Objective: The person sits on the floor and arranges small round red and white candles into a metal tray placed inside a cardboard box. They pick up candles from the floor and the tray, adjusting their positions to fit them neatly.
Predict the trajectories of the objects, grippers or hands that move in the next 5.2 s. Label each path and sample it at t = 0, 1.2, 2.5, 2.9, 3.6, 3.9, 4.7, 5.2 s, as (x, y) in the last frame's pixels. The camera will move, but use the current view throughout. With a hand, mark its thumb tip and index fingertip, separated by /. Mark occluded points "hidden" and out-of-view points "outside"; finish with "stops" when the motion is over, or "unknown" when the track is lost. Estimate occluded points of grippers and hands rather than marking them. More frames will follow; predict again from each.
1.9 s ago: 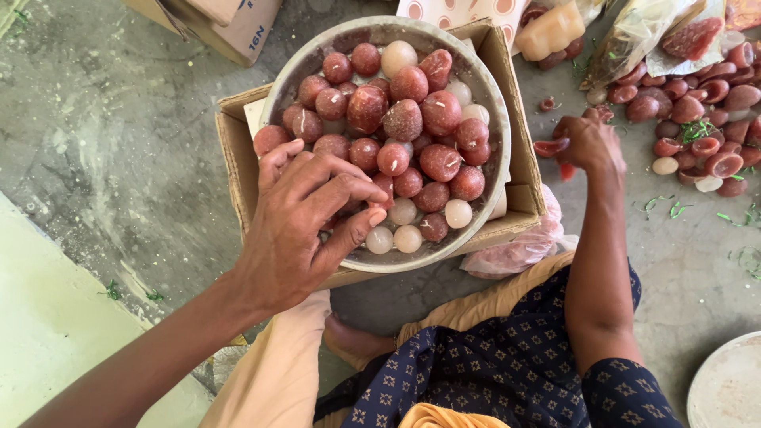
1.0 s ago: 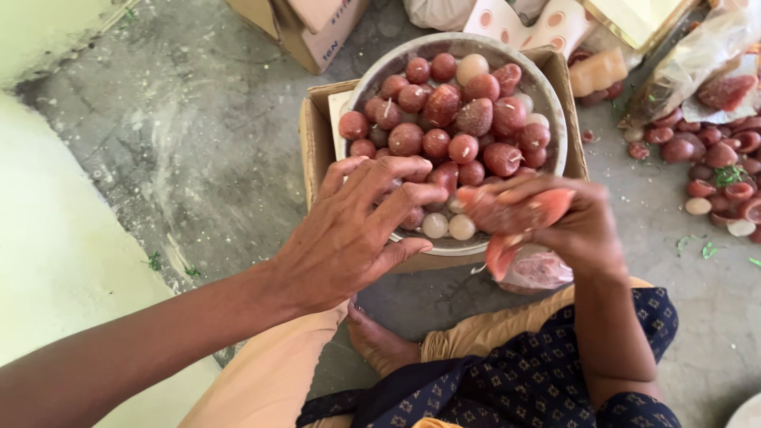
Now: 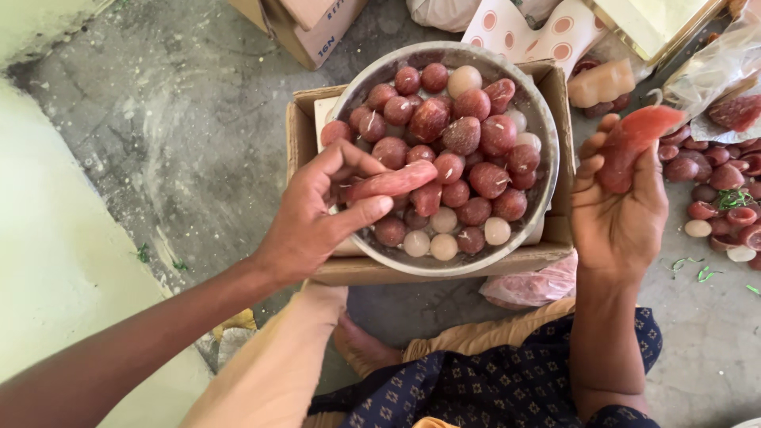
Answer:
long red chili-shaped candle: (390, 182) (412, 178) (400, 176) (417, 214) (428, 259) (428, 259) (430, 261) (434, 257)
curved red chili-shaped candle with long wick: (630, 143) (543, 159) (455, 236) (462, 233) stops
left hand: (387, 203)/(380, 180) (393, 189)/(382, 187) (389, 200)/(376, 190) (412, 252)/(403, 234) (392, 272)/(416, 259) (392, 274)/(406, 265) (391, 273)/(408, 264) (394, 272)/(420, 262)
right hand: (652, 147)/(627, 125) (558, 187)/(550, 142) (481, 252)/(475, 247) (479, 255)/(484, 212) (458, 274)/(451, 260) (458, 276)/(452, 260) (455, 276)/(462, 265) (459, 274)/(463, 261)

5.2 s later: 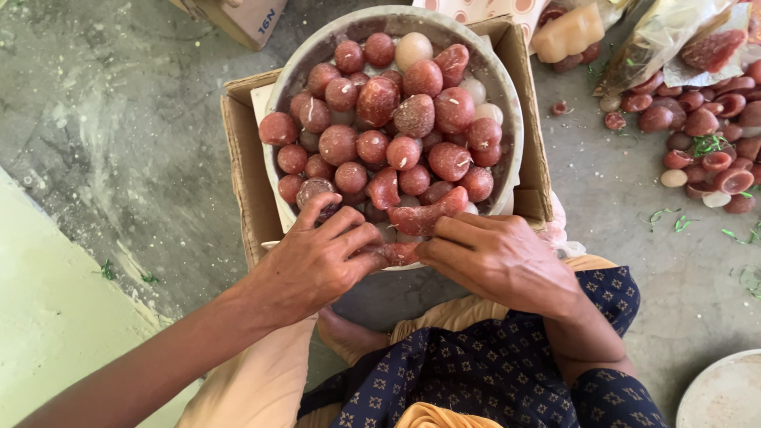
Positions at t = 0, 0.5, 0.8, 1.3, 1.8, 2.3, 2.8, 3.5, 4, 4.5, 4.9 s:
small white round candle: (610, 102) (610, 102) (600, 109) (589, 116) (615, 86) (602, 93) (590, 100) (586, 98) hidden hidden hidden
tiny red candle: (559, 108) (559, 108) (559, 108) (559, 108) (559, 108) (559, 108) (575, 111) (573, 109) hidden hidden hidden
dark red egg-shaped candle: (567, 63) (567, 63) (567, 63) (567, 63) (567, 63) (567, 63) (567, 63) (567, 63) (572, 62) (582, 71) (551, 186)
peach ridged wax block: (567, 32) (567, 32) (567, 32) (567, 32) (567, 32) (567, 32) (567, 32) (567, 32) (566, 35) (569, 43) (554, 79)
left hand: (361, 268)/(389, 253) (378, 277)/(373, 255) (376, 275)/(374, 253) (363, 273)/(355, 255) (362, 271)/(354, 254) (365, 270)/(363, 251) (364, 270)/(364, 251) (361, 271)/(362, 250) (366, 272)/(361, 253) (366, 274)/(365, 254) (412, 285)/(428, 239)
right hand: (429, 265)/(432, 251) (686, 90)/(685, 77) (610, 109)/(613, 95) (599, 128)/(614, 106) (608, 100)/(619, 80) (570, 94)/(577, 90) (586, 82)/(580, 85) (616, 74)/(587, 75) (550, 77)/(582, 55) (568, 67)/(585, 68) (595, 162)/(544, 145)

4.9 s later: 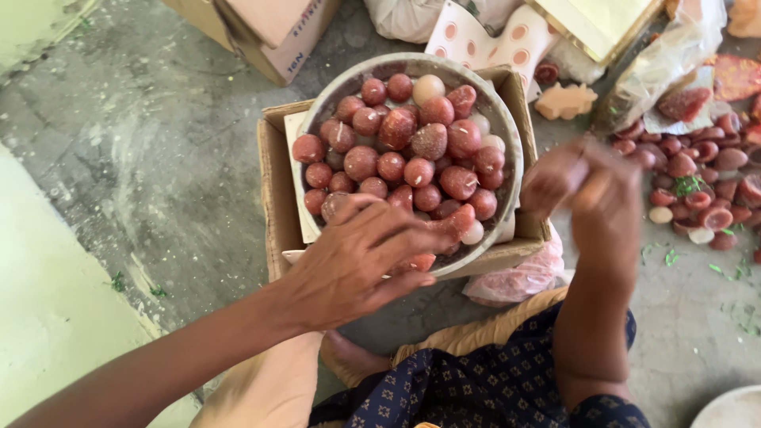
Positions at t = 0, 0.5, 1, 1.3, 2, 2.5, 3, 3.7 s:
small white round candle: hidden hidden (560, 178) (564, 168) (554, 178) (514, 190) (469, 219) (458, 233)
small red rounded candle: hidden hidden (535, 185) (546, 180) (532, 188) (489, 194) (442, 224) (410, 234)
tiny red candle: hidden hidden hidden hidden hidden (473, 218) (424, 246) hidden
dark red egg-shaped candle: (547, 184) (434, 262) (368, 218) (372, 241) (384, 249) hidden hidden hidden
left hand: (427, 284)/(442, 241) (440, 301)/(447, 248) (386, 244)/(388, 201) (379, 268)/(385, 232) (364, 266)/(396, 250) (369, 270)/(396, 250) (402, 270)/(412, 244) (404, 258)/(406, 230)
right hand: (585, 178)/(542, 167) (489, 271)/(467, 238) (553, 189)/(570, 148) (578, 175)/(562, 158) (565, 181)/(557, 178) (511, 192)/(500, 164) (453, 229)/(450, 202) (449, 239)/(439, 220)

